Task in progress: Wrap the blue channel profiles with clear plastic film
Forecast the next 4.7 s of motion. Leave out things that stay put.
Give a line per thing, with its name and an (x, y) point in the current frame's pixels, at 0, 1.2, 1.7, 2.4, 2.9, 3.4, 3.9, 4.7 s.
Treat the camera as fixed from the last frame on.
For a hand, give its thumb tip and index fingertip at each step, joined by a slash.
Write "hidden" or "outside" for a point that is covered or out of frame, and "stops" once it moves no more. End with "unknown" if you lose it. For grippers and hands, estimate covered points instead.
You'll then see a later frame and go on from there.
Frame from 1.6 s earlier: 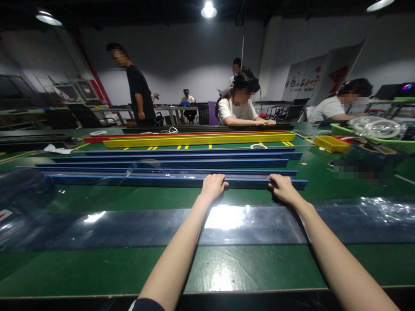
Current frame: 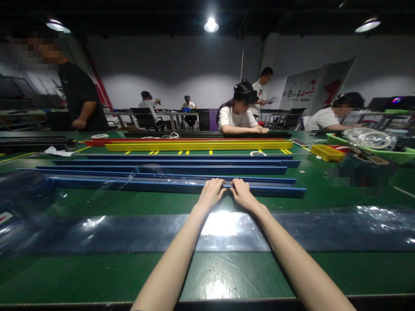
long blue channel profile: (180, 185) (191, 188) (194, 188) (194, 188) stops
left hand: (226, 190)/(225, 186) (219, 190)/(213, 190) (219, 190)/(213, 190) (219, 190)/(212, 190) (220, 190)/(212, 187) (219, 190)/(209, 188) (220, 190)/(209, 188) (214, 190)/(204, 185)
right hand: (232, 188)/(230, 188) (256, 191)/(255, 190) (256, 191)/(259, 192) stops

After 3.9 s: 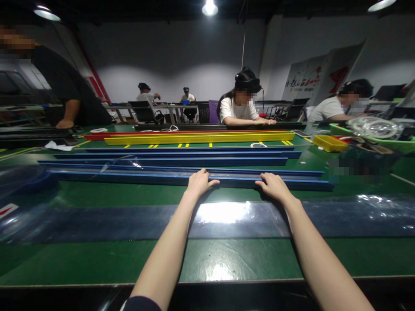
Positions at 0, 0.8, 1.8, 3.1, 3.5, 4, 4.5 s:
long blue channel profile: (195, 179) (197, 179) (198, 180) (199, 179) (204, 179) stops
left hand: (220, 181)/(208, 179) (214, 180)/(204, 177) (209, 181)/(200, 177) (206, 181)/(201, 180) (212, 183)/(207, 180) (200, 175)/(200, 175) (186, 180)/(186, 179)
right hand: (257, 181)/(260, 182) (257, 181)/(260, 183) (256, 181)/(260, 183) (262, 180)/(263, 183) (267, 182)/(268, 184) (223, 182)/(223, 175) (216, 182)/(215, 183)

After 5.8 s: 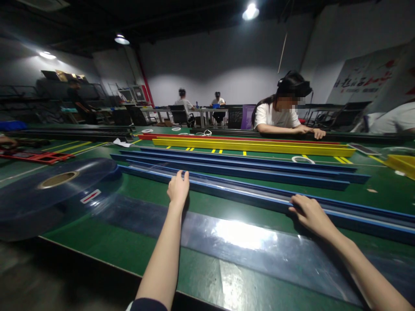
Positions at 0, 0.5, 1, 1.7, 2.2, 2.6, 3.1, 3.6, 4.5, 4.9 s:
left hand: (187, 173)/(183, 173) (216, 177)/(216, 180) (238, 197)/(231, 193) (238, 196)/(229, 194) (238, 195)/(230, 189) (238, 195)/(229, 192) (221, 191)/(215, 188) (217, 191)/(212, 187) (217, 191)/(212, 187) (214, 192)/(208, 189)
right hand: (290, 207)/(291, 209) (290, 207)/(289, 208) (280, 206)/(278, 201) (270, 202)/(270, 203) (271, 202)/(271, 203) (270, 202)/(270, 203) (270, 202)/(269, 202) (270, 198)/(268, 200) (284, 204)/(282, 206) (281, 205)/(280, 205)

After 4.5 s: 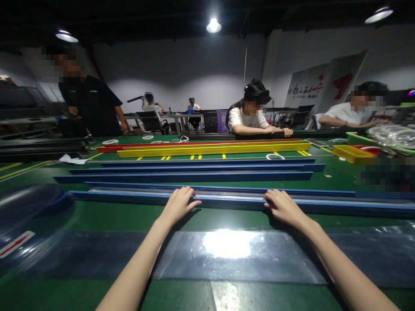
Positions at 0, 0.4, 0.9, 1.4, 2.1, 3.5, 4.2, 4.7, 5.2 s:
right hand: (267, 203)/(265, 204) (264, 204)/(264, 203) (260, 204)/(264, 205) (260, 204)/(264, 205) (261, 205)/(263, 205) (261, 205)/(263, 204) (261, 205)/(264, 205) (261, 205)/(263, 204) (251, 203)/(254, 195)

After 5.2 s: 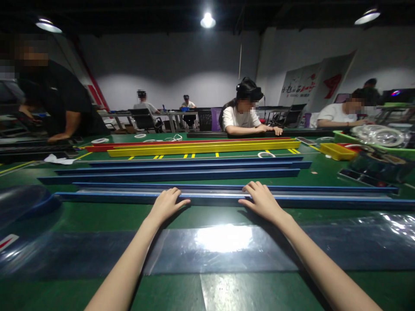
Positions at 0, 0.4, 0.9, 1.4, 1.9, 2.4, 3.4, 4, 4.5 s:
long blue channel profile: (230, 196) (230, 197) (230, 196) (234, 199) (241, 203) (241, 205) stops
left hand: (189, 200)/(181, 199) (189, 200)/(180, 199) (189, 200)/(180, 199) (193, 202)/(183, 202) (202, 208)/(194, 205) (196, 213)/(189, 208) (185, 210)/(176, 211) stops
right hand: (240, 200)/(244, 193) (213, 201)/(218, 180) (211, 198)/(218, 187) (216, 201)/(223, 189) (238, 206)/(239, 192) (240, 207)/(238, 189) (221, 210)/(225, 211) stops

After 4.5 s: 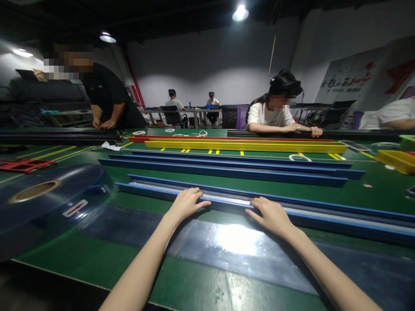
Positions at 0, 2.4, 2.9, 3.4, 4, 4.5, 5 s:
long blue channel profile: (270, 210) (274, 209) (274, 209) (270, 209) (260, 206) (252, 209) (258, 205)
left hand: (209, 203)/(201, 201) (209, 202)/(201, 201) (209, 201)/(201, 201) (209, 201)/(201, 200) (194, 193)/(191, 196) (183, 198)/(186, 195) (186, 193)/(187, 197)

